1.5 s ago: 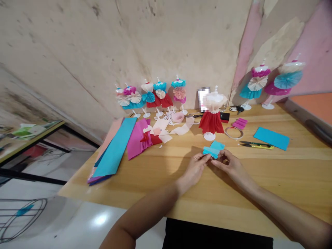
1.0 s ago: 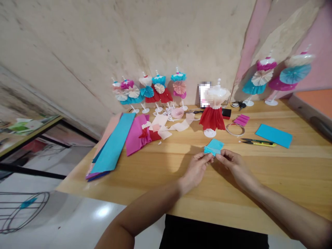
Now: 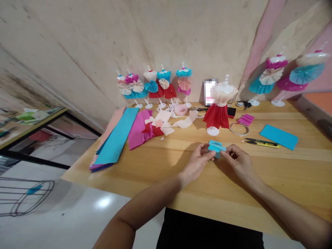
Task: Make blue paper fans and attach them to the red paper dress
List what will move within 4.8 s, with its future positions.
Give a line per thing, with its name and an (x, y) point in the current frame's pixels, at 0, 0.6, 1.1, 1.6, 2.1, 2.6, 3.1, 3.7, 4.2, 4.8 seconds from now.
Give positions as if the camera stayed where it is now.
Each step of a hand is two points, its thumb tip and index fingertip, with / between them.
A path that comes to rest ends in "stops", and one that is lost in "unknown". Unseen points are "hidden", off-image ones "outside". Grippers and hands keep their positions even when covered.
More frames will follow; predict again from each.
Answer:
left hand: (215, 152)/(211, 147) (213, 151)/(211, 149) (214, 151)/(213, 150) (216, 153)/(214, 152) (217, 154)/(215, 152) (215, 152)/(214, 153) (215, 154)/(211, 153) (214, 152)/(216, 156) stops
right hand: (223, 151)/(227, 157) (219, 156)/(220, 157) (219, 155)/(217, 149) (219, 153)/(219, 155) (221, 152)/(221, 155) (220, 152)/(221, 155) (219, 153)/(222, 154) (222, 152)/(225, 149) (221, 153)/(223, 142) (219, 152)/(219, 145)

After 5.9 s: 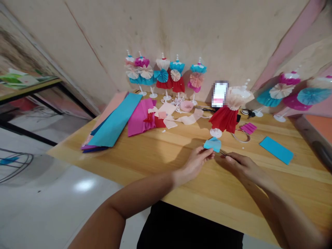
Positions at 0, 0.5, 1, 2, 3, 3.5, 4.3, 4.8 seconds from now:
pleated blue paper: (212, 145) (215, 148) (215, 149) (215, 148) (217, 152) (217, 152) (215, 152) (214, 152)
left hand: (214, 150)/(214, 149) (217, 154)/(217, 154) (217, 154)/(216, 154) (217, 154)/(218, 155) (219, 156)/(220, 156) stops
right hand: (226, 159)/(220, 156) (226, 160)/(219, 155) (224, 161)/(220, 156) (224, 161)/(221, 158) (224, 161)/(220, 155) (223, 161)/(222, 145) (224, 162)/(217, 150) (223, 161)/(217, 150)

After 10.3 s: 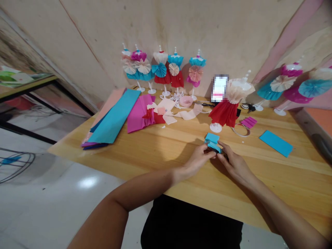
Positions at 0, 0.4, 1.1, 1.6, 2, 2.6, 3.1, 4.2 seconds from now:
pleated blue paper: (214, 146) (213, 146) (214, 147) (214, 147) (213, 145) (212, 144) (210, 143) (205, 140)
left hand: (217, 153)/(220, 149) (217, 153)/(219, 149) (216, 153)/(219, 149) (217, 153)/(219, 149) (216, 151)/(218, 147) (216, 151)/(217, 147) (214, 149)/(214, 146) (211, 142)/(212, 140)

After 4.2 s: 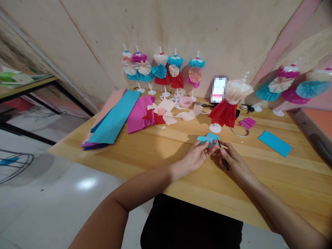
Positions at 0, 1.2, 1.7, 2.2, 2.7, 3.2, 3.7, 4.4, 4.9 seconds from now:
pleated blue paper: (205, 140) (207, 143) (207, 144) (202, 141) (205, 140) (195, 139) stops
left hand: (211, 142)/(212, 140) (218, 150)/(217, 146) (216, 147)/(216, 147) (209, 140)/(208, 144) (209, 141)/(204, 137) (222, 153)/(221, 151) (218, 152)/(215, 155) (220, 152)/(220, 151) (218, 152)/(217, 155)
right hand: (222, 150)/(218, 143) (219, 152)/(222, 143) (219, 154)/(217, 144) (225, 149)/(219, 149) (230, 146)/(226, 148) (224, 151)/(220, 154) (222, 151)/(217, 151) (228, 147)/(220, 148) (224, 151)/(218, 149)

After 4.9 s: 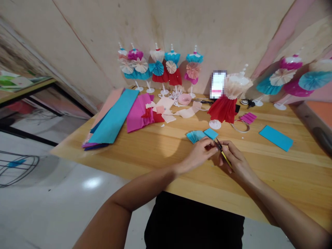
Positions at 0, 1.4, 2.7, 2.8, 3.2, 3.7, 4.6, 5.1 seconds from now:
pleated blue paper: (195, 136) (198, 139) (202, 143) (202, 143) (205, 143) (200, 144) stops
yellow and black thread snips: (223, 154) (211, 137) (207, 145) (209, 145) (214, 145) (217, 146) (213, 150) (212, 149)
left hand: (218, 148)/(217, 151) (198, 132)/(194, 132) (194, 144)/(192, 141) (199, 143)/(196, 146) (207, 144)/(207, 143) (201, 140)/(200, 139) (204, 144)/(202, 140) (205, 147)/(209, 143)
right hand: (224, 147)/(218, 145) (208, 141)/(205, 135) (205, 150)/(206, 147) (207, 150)/(207, 147) (211, 147)/(211, 145) (218, 141)/(212, 149) (213, 144)/(212, 155) (212, 144)/(213, 155)

